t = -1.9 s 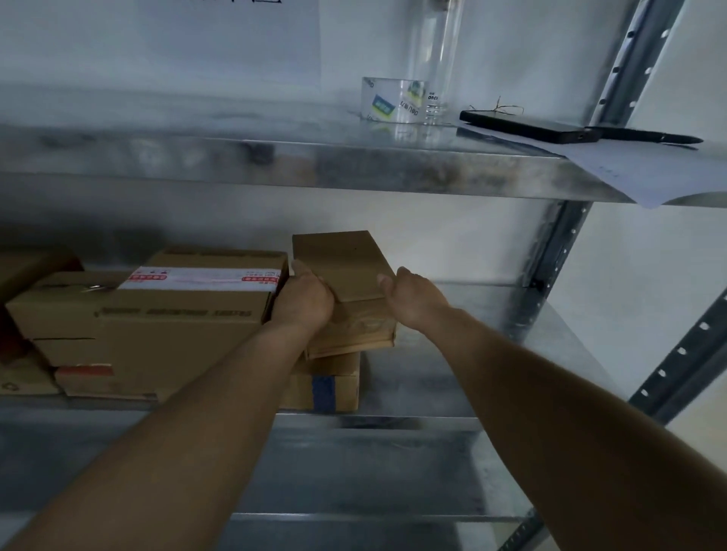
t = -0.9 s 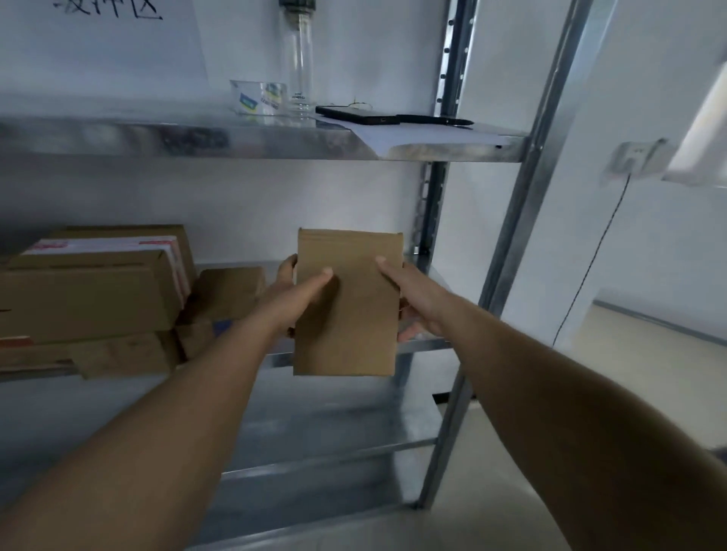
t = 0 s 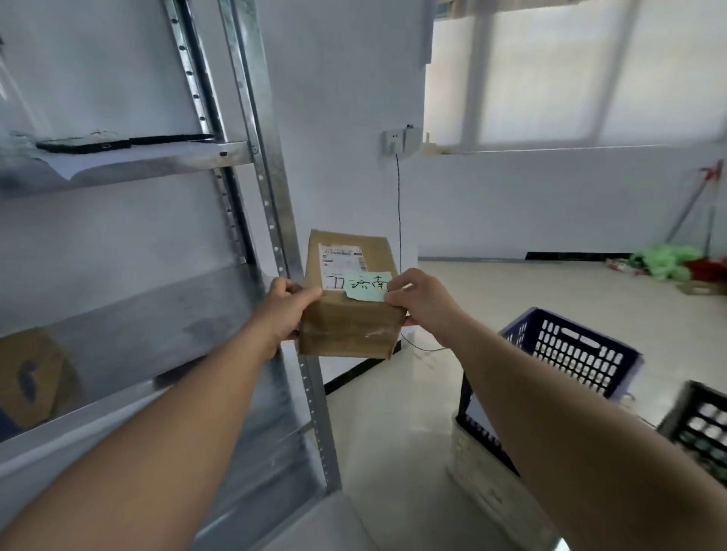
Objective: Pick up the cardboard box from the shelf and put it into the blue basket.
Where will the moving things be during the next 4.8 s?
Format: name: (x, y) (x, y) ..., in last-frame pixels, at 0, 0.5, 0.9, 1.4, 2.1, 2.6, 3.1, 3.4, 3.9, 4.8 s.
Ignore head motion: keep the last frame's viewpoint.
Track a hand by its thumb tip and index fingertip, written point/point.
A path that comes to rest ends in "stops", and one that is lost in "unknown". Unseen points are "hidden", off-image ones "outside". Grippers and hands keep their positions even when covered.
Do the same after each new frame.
plain cardboard box with green note: (351, 294) (431, 252) (480, 238) (537, 249) (567, 322) (552, 361) (539, 368) stops
left hand: (323, 286)/(308, 287) (412, 294)/(399, 241) (452, 269)/(451, 226) (502, 270)/(508, 233) (539, 328)/(549, 298) (526, 357)/(533, 337) (509, 366)/(525, 353) (511, 369)/(521, 354) (524, 339)/(518, 322) (416, 301)/(395, 284)
right hand: (385, 297)/(386, 288) (468, 301)/(473, 259) (499, 277)/(509, 241) (544, 282)/(560, 251) (575, 343)/(590, 323) (556, 378)/(571, 362) (543, 382)/(557, 370) (539, 383)/(554, 371) (549, 344)/(552, 339) (429, 293)/(426, 276)

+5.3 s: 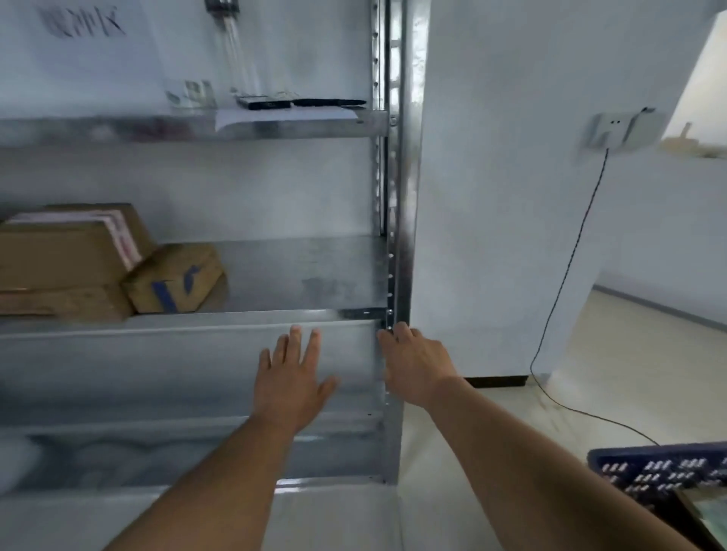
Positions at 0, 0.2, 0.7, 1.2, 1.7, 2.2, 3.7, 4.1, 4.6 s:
cardboard box with white and red tape: (70, 245) (70, 245) (70, 245) (70, 245) (72, 243) (76, 235) (268, 303) (293, 283) (376, 321)
left hand: (338, 368)/(314, 323) (252, 380)/(224, 332) (128, 351)/(93, 316) (74, 242)/(39, 215) (11, 206)/outside (25, 209)/(38, 211) (231, 273)/(230, 278) (252, 307)/(268, 253) (327, 342)/(354, 284)
right hand: (387, 364)/(382, 335) (304, 369)/(300, 338) (184, 330)/(186, 305) (146, 250)/(162, 237) (95, 201)/(126, 226) (92, 206)/(116, 219) (310, 291)/(320, 287) (318, 326)/(338, 282) (392, 400)/(435, 335)

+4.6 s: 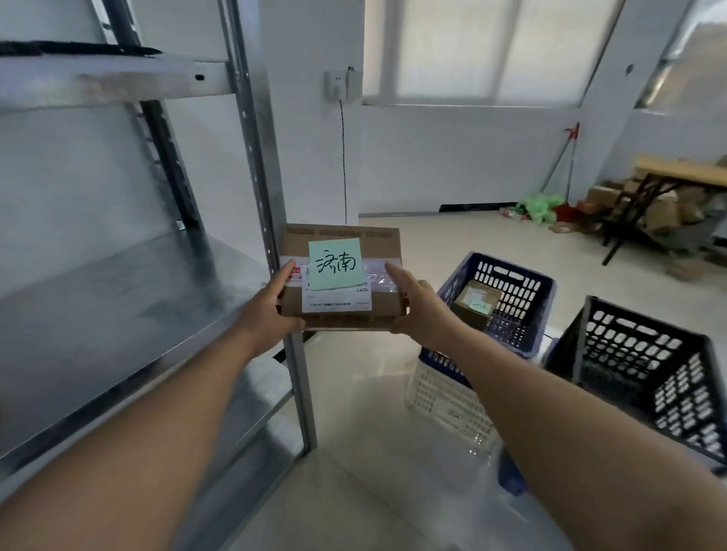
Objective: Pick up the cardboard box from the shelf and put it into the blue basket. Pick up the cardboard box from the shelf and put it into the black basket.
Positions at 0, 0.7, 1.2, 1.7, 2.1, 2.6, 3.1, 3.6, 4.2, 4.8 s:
cardboard box with white and red tape: (341, 277) (502, 236) (501, 261) (485, 300) (472, 333) (457, 342) (462, 333) (460, 335) (460, 335) hidden
left hand: (305, 324)/(291, 259) (488, 253)/(485, 213) (484, 264)/(487, 234) (469, 289)/(472, 268) (461, 317)/(463, 301) (448, 328)/(450, 311) (456, 316)/(459, 306) (474, 269)/(466, 258) (435, 250)/(417, 236) (370, 255)/(340, 238)
right hand: (388, 327)/(387, 262) (540, 267)/(547, 226) (534, 278)/(540, 247) (510, 304)/(516, 284) (499, 336)/(501, 319) (482, 344)/(485, 327) (492, 330)/(491, 317) (494, 271)/(489, 264) (452, 244)/(445, 234) (382, 247)/(365, 228)

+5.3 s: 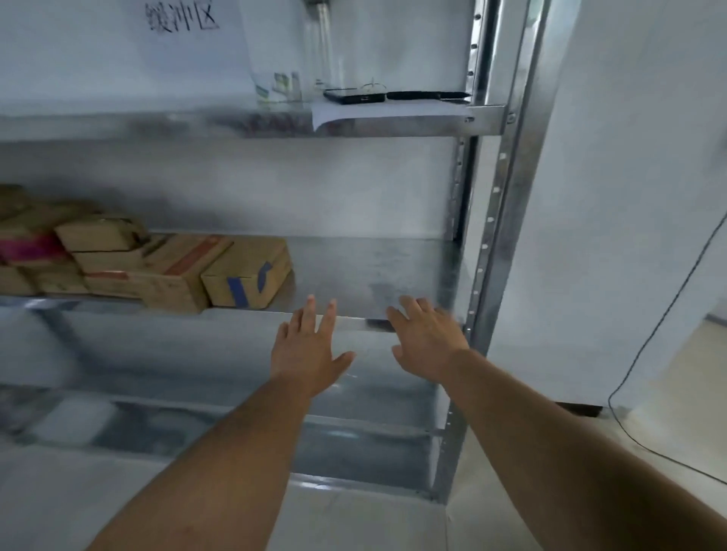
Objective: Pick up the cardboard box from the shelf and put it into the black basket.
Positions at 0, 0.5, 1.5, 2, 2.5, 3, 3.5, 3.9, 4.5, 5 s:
small cardboard box with blue tape: (248, 273) (248, 273) (269, 277) (283, 262) (292, 263) (289, 265) (310, 276) (382, 295) (660, 429) outside
left hand: (354, 344)/(330, 293) (226, 326)/(203, 290) (239, 258)/(232, 255) (255, 269)/(246, 233) (266, 256)/(265, 238) (260, 233)/(265, 231) (290, 259)/(294, 258) (343, 314)/(362, 265) (582, 460)/(611, 390) outside
right hand: (391, 341)/(388, 306) (264, 313)/(272, 292) (277, 260)/(294, 255) (288, 276)/(300, 238) (296, 255)/(312, 249) (309, 238)/(315, 247) (323, 268)/(328, 271) (373, 326)/(401, 296) (674, 531)/(724, 466) outside

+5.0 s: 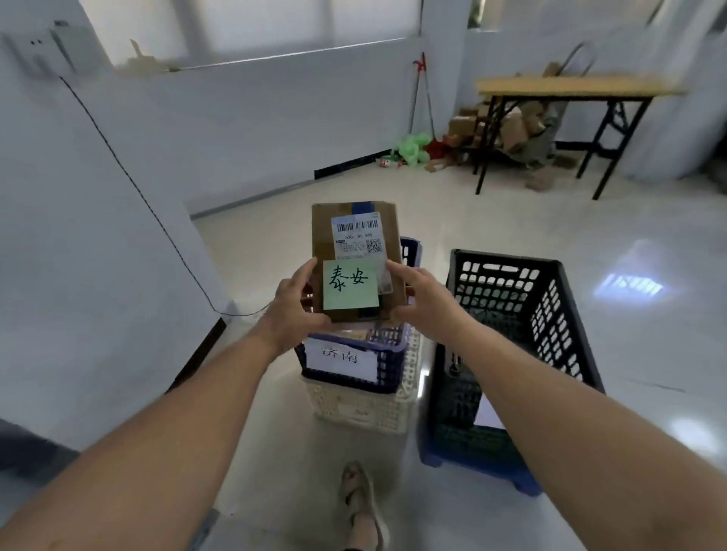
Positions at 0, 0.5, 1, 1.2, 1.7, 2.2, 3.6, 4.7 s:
small cardboard box with blue tape: (357, 264) (443, 220) (494, 244) (505, 262) (495, 303) (478, 309) (472, 309) (472, 309)
left hand: (337, 321)/(317, 258) (425, 261)/(417, 214) (472, 270)/(471, 236) (484, 288)/(479, 257) (483, 325)/(473, 300) (465, 327)/(459, 307) (447, 291)/(437, 274) (243, 419)/(175, 411)
right hand: (392, 313)/(387, 258) (468, 255)/(472, 217) (511, 276)/(517, 248) (522, 293)/(525, 268) (511, 325)/(510, 308) (489, 333)/(489, 313) (469, 296)/(470, 278) (261, 389)/(238, 354)

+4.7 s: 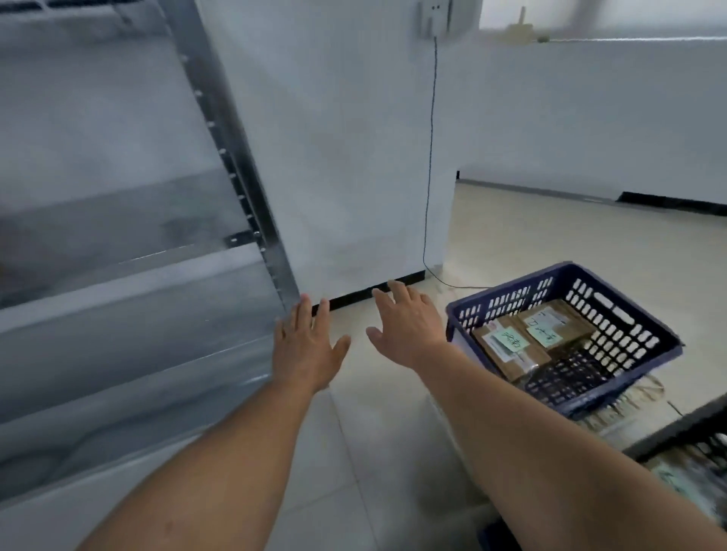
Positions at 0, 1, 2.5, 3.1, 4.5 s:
cardboard box with red stripe: hidden outside outside outside (113, 215)
left hand: (346, 330)/(320, 291) outside outside outside (126, 258)/(121, 224)
right hand: (367, 323)/(375, 289) outside outside outside (180, 267)/(189, 235)

